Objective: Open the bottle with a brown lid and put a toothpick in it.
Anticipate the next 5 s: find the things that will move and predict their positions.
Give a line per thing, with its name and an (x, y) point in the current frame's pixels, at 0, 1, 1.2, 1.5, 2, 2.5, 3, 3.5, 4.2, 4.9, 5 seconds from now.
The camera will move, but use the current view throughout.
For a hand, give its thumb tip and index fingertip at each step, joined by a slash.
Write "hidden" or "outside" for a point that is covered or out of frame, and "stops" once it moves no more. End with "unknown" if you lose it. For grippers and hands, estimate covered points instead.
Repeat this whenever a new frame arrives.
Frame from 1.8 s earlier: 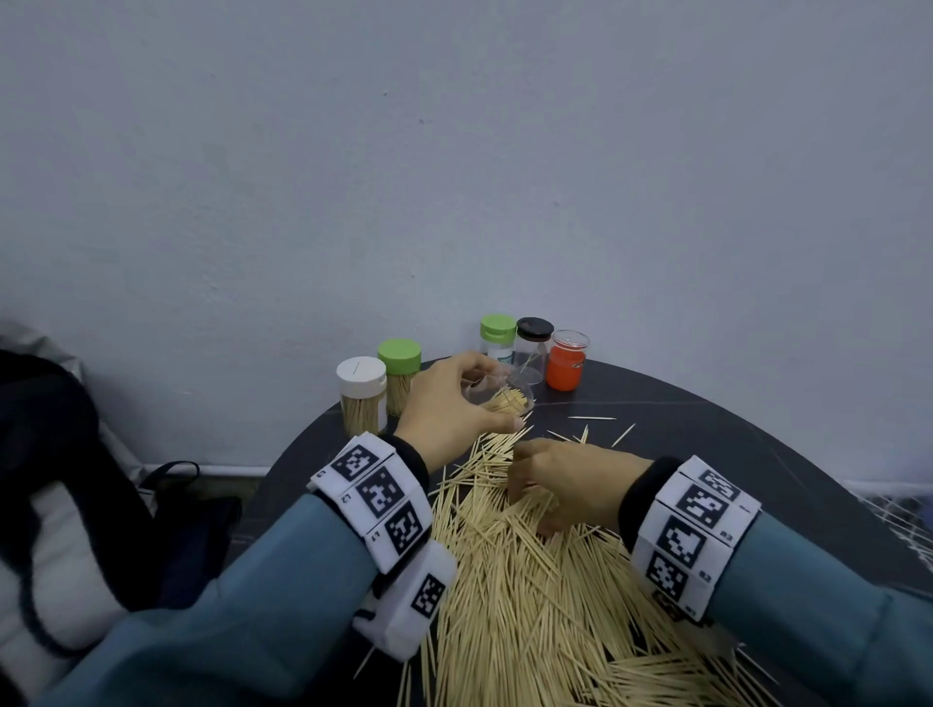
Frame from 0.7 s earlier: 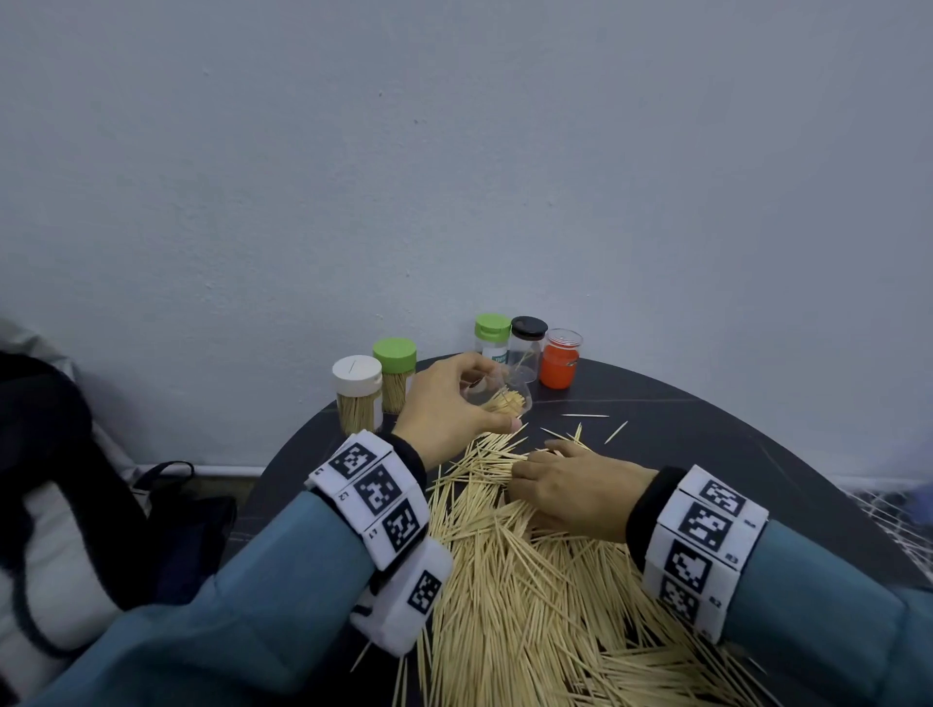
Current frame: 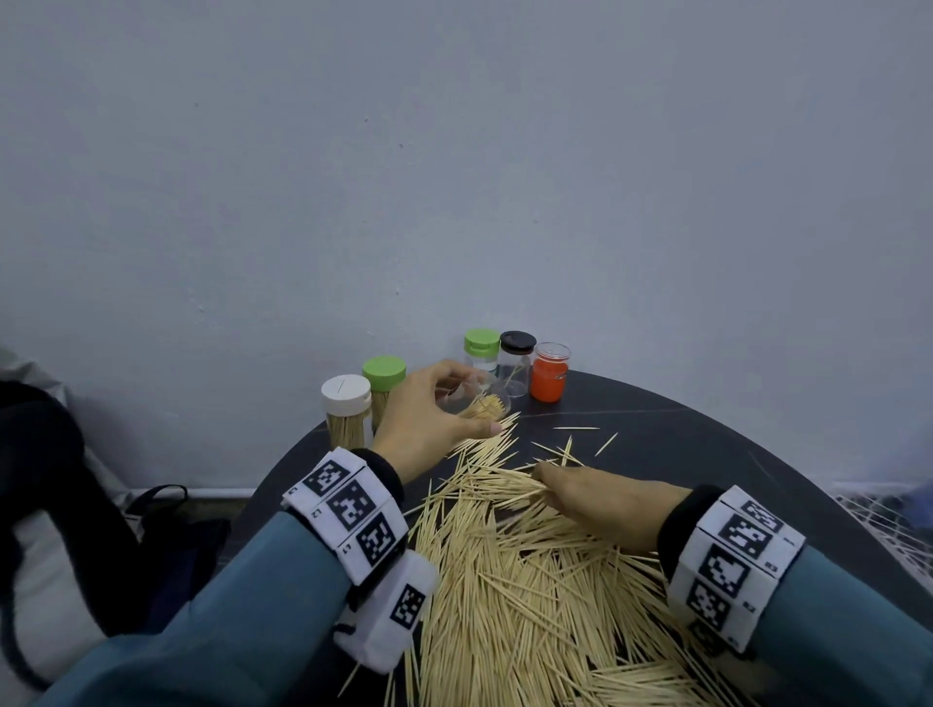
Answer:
clear plastic toothpick bottle: (480, 408) (527, 467) (536, 477) (531, 472) (526, 471) (525, 472) (517, 470) (519, 465) (512, 456) (344, 333) (327, 330)
bunch of toothpicks: hidden (612, 377) (589, 401) (565, 417) (556, 431) (550, 446) (536, 455) (532, 451) hidden hidden hidden
left hand: (502, 424)/(483, 375) (563, 486)/(557, 437) (579, 484)/(568, 448) (564, 462)/(561, 434) (569, 464)/(555, 431) (571, 471)/(558, 437) (552, 461)/(548, 432) (556, 461)/(556, 419) (551, 464)/(543, 420) (364, 336)/(348, 300) (345, 334)/(328, 299)
right hand: (535, 491)/(540, 505) (607, 342)/(597, 350) (588, 367)/(567, 377) (562, 390)/(529, 393) (576, 378)/(533, 396) (560, 401)/(550, 392) (555, 393)/(532, 420) (551, 399)/(514, 388) (540, 411)/(508, 413) (443, 394)/(435, 374) (434, 391)/(428, 383)

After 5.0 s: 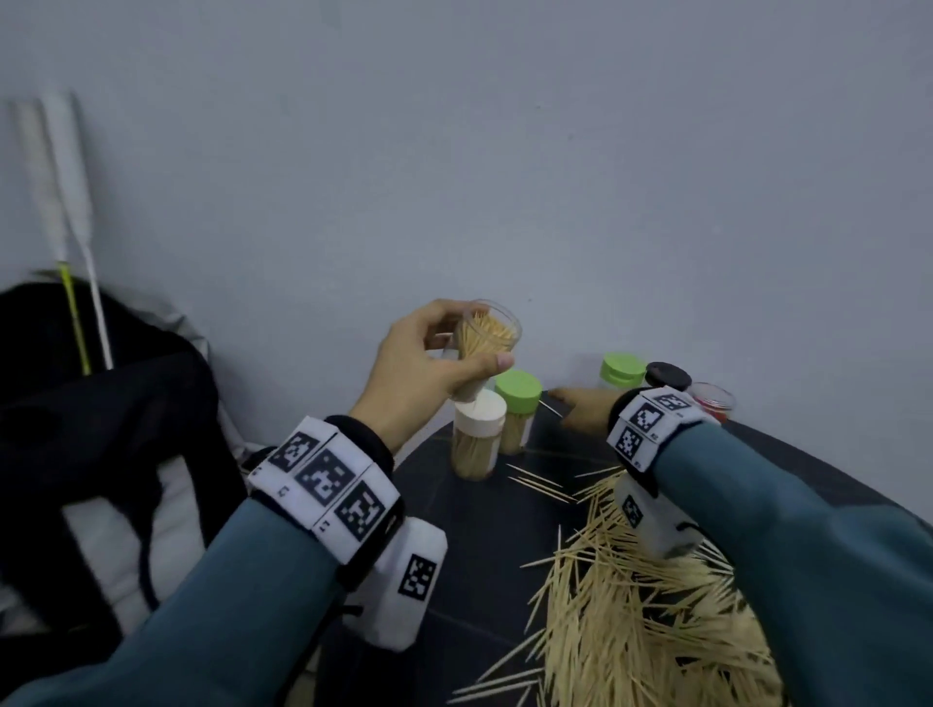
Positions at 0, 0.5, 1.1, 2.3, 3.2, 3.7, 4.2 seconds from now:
clear plastic toothpick bottle: (481, 346) (461, 345) (452, 364) (529, 401) (576, 424) (613, 475) (689, 568)
bunch of toothpicks: hidden hidden hidden hidden (690, 532) (772, 499) (805, 470)
single toothpick: (551, 408) (545, 426) hidden hidden hidden hidden hidden
left hand: (503, 354)/(485, 310) (488, 351)/(466, 312) (480, 370)/(460, 332) (562, 407)/(538, 359) (609, 436)/(589, 387) (655, 490)/(643, 435) (729, 598)/(743, 546)
right hand: (563, 418)/(552, 404) (560, 454)/(554, 440) (525, 477)/(525, 463) (653, 593)/(631, 553) (685, 522)/(663, 550) (753, 471)/(749, 478) (790, 434)/(787, 439)

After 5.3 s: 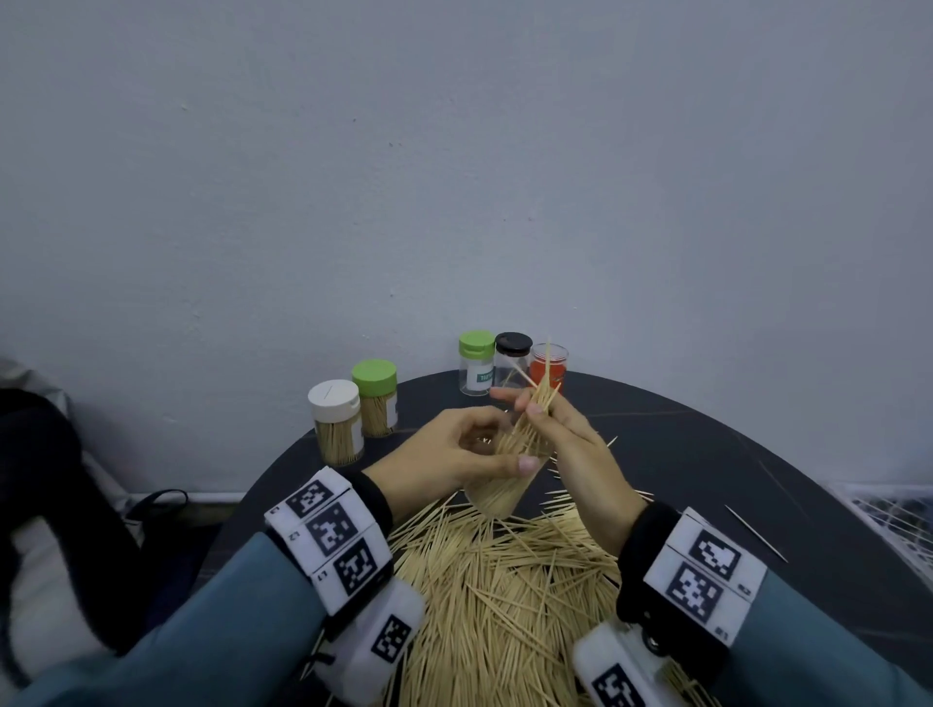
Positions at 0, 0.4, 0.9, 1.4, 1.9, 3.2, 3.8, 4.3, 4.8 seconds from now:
clear plastic toothpick bottle: (504, 469) (502, 467) (503, 469) (498, 468) (479, 441) (479, 438) (488, 442) (480, 438) (493, 438)
bunch of toothpicks: (531, 421) (521, 437) (521, 441) (513, 446) hidden hidden hidden hidden hidden
left hand: (534, 459)/(538, 441) (531, 456)/(536, 430) (533, 457)/(536, 433) (532, 469)/(533, 428) (525, 463)/(512, 408) (517, 470)/(512, 413) (521, 476)/(522, 417) (515, 468)/(508, 410) (524, 462)/(517, 404)
right hand: (522, 406)/(492, 400) (532, 396)/(489, 402) (544, 382)/(496, 397) (526, 394)/(486, 385) (510, 407)/(505, 396) (504, 438)/(499, 428) (510, 445)/(531, 431) (502, 438)/(509, 437) (539, 474)/(540, 441)

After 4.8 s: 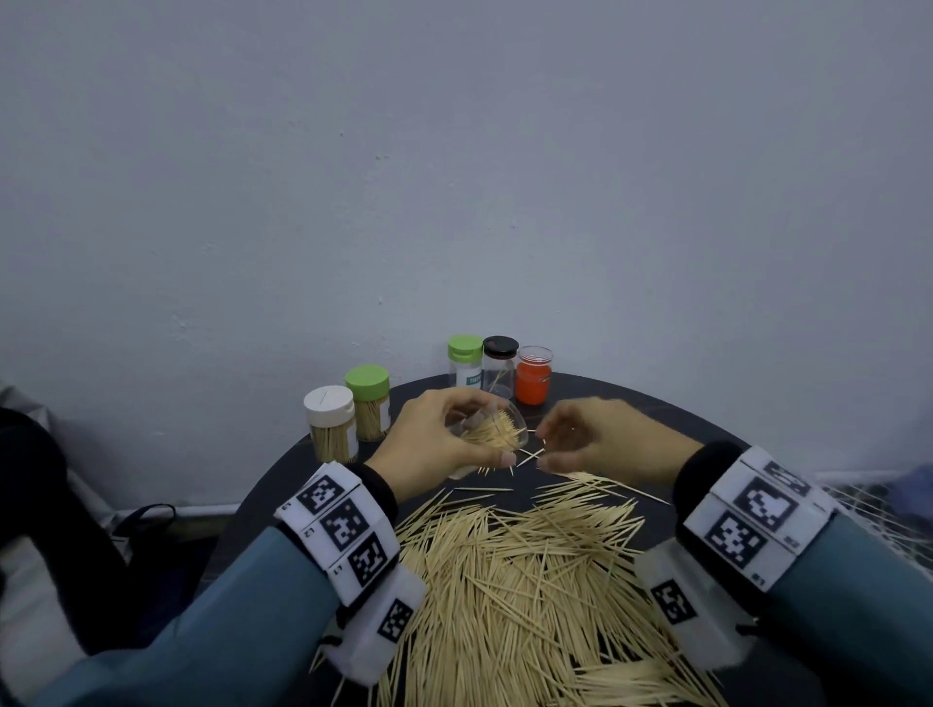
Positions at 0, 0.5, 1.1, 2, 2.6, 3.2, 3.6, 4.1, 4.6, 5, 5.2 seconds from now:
clear plastic toothpick bottle: (485, 436) (487, 438) (481, 437) (492, 460) (505, 471) (506, 472) (511, 475) (508, 478) (512, 479) (509, 472) (508, 470)
bunch of toothpicks: hidden hidden hidden (585, 407) (538, 416) (541, 431) (546, 435) (545, 445) (546, 448) (537, 451) (525, 453)
left hand: (516, 456)/(507, 403) (518, 459)/(510, 403) (513, 455)/(503, 401) (533, 472)/(519, 430) (547, 475)/(532, 444) (539, 473)/(534, 431) (541, 477)/(536, 443) (550, 481)/(546, 437) (546, 481)/(544, 441) (543, 474)/(549, 428) (542, 468)/(543, 424)
right hand: (530, 467)/(530, 437) (531, 542)/(522, 507) (528, 508)/(516, 493) (572, 386)/(565, 390) (535, 401)/(506, 396) (533, 402)/(505, 416) (541, 396)/(518, 403) (561, 377)/(529, 395) (554, 387)/(516, 391) (552, 385)/(499, 390) (529, 408)/(497, 395)

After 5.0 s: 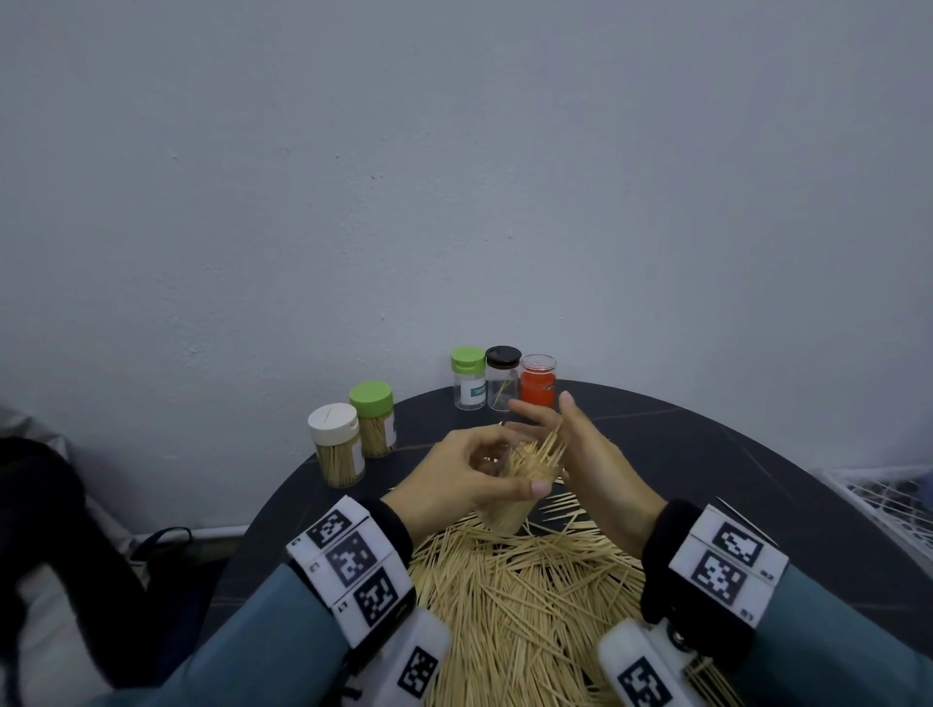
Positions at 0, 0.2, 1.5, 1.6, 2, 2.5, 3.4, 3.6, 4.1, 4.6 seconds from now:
clear plastic toothpick bottle: (512, 484) (511, 481) (495, 456) (497, 456) (500, 466) (502, 468) (496, 469) (492, 465) (507, 480) (522, 484)
bunch of toothpicks: hidden hidden hidden hidden hidden hidden (576, 484) (573, 465) (603, 392) (558, 411)
left hand: (546, 484)/(550, 438) (544, 478)/(545, 434) (527, 463)/(513, 428) (527, 465)/(516, 430) (531, 474)/(521, 439) (532, 475)/(522, 438) (539, 480)/(523, 438) (526, 477)/(512, 433) (540, 490)/(526, 441) (545, 481)/(540, 439)
right hand: (552, 393)/(499, 401) (530, 418)/(498, 406) (582, 486)/(568, 471) (585, 491)/(568, 483) (579, 559)/(569, 508) (562, 545)/(555, 519) (557, 487)/(573, 512) (550, 463)/(554, 479) (588, 370)/(582, 377) (551, 391)/(518, 391)

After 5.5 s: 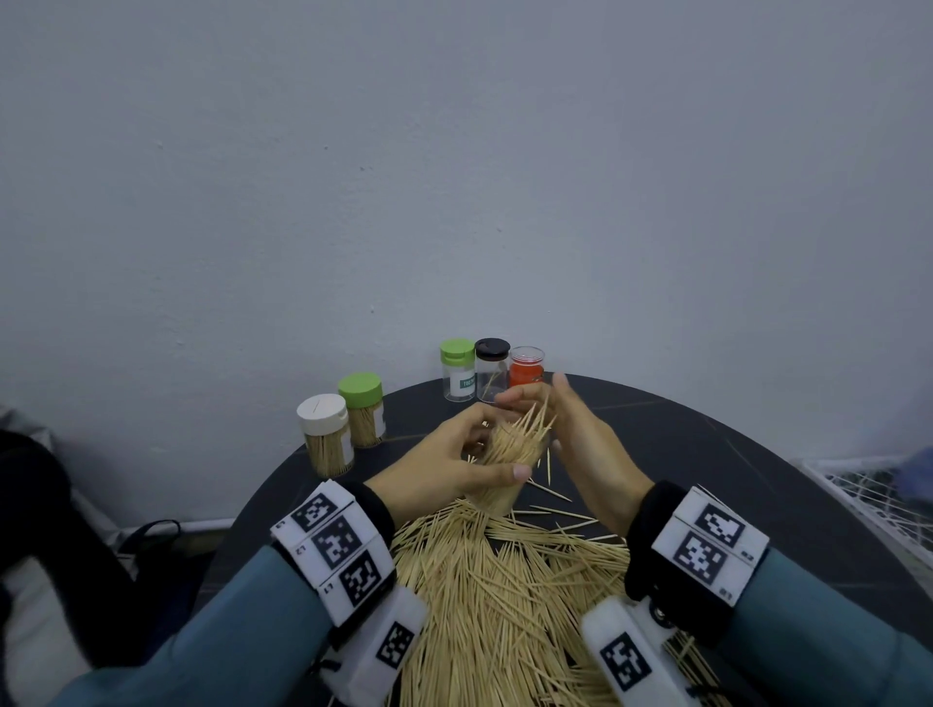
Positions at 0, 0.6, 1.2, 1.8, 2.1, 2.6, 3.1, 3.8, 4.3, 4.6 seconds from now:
clear plastic toothpick bottle: (500, 466) (495, 460) (482, 445) (475, 443) (476, 443) (477, 444) (474, 442) (428, 394) (429, 390) (439, 403)
bunch of toothpicks: (523, 437) (505, 444) hidden hidden hidden hidden hidden hidden hidden hidden
small cluster of toothpicks: hidden (527, 467) (527, 467) (527, 467) (527, 467) (527, 467) (527, 467) (527, 467) (449, 449) (465, 486)
left hand: (527, 465)/(524, 417) (520, 458)/(512, 417) (505, 441)/(496, 405) (499, 443)/(488, 403) (502, 446)/(493, 403) (502, 453)/(495, 402) (498, 457)/(490, 403) (451, 404)/(434, 362) (452, 401)/(431, 359) (463, 417)/(444, 371)
right hand: (548, 373)/(494, 404) (528, 396)/(517, 374) (522, 399)/(496, 379) (503, 416)/(474, 395) (511, 415)/(485, 402) (527, 424)/(494, 412) (524, 430)/(491, 415) (526, 430)/(476, 406) (519, 445)/(466, 440) (528, 489)/(502, 472)

